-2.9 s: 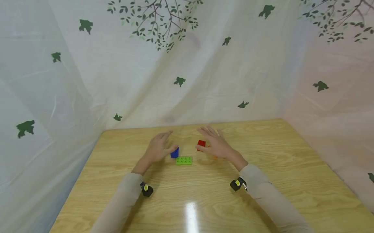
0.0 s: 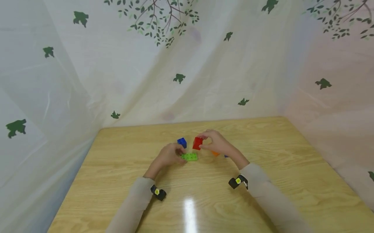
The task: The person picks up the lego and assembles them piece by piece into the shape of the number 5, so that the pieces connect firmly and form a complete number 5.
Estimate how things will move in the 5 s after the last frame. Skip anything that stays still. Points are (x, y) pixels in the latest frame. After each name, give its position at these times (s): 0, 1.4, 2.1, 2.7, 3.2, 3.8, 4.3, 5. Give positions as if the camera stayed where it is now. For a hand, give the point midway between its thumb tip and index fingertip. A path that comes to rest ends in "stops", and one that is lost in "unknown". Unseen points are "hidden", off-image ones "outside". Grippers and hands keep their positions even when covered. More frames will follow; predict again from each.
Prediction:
red square lego brick: (198, 143) (194, 152) (194, 153) (194, 154) (193, 155) (194, 157) (194, 156) (193, 153)
right hand: (199, 142) (194, 152) (194, 153) (195, 153) (194, 153) (194, 155) (194, 156) (207, 149)

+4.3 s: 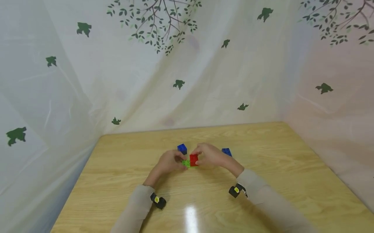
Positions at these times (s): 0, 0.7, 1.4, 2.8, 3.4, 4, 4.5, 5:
orange flat lego plate: hidden (212, 151) (214, 152) (210, 151) (209, 151) (202, 144) (193, 145) (189, 150)
right hand: (194, 160) (207, 153) (214, 155) (210, 153) (211, 153) (205, 146) (196, 146) (191, 150)

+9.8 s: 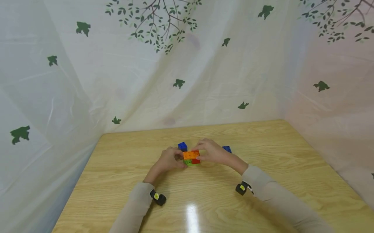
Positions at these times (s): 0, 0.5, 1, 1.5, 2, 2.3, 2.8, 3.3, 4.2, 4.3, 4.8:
right hand: (195, 155) (204, 150) (218, 150) (203, 143) (188, 141) (188, 141) (185, 143) (184, 145) (184, 146) (185, 146) (187, 144)

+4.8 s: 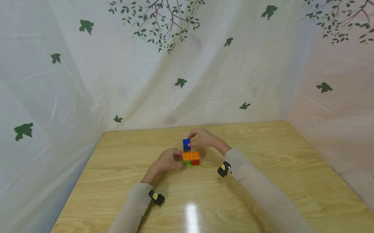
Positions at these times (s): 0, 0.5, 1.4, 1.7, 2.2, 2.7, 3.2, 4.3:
blue square lego brick: (187, 145) (187, 142) (187, 152) stops
right hand: (188, 143) (189, 140) (189, 150) stops

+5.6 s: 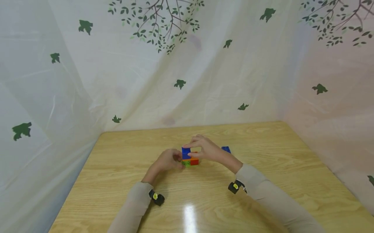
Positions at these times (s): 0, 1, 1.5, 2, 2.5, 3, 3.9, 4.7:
right hand: (187, 152) (187, 152) (187, 153) (187, 152) (188, 151) (208, 144) (228, 152) (226, 155)

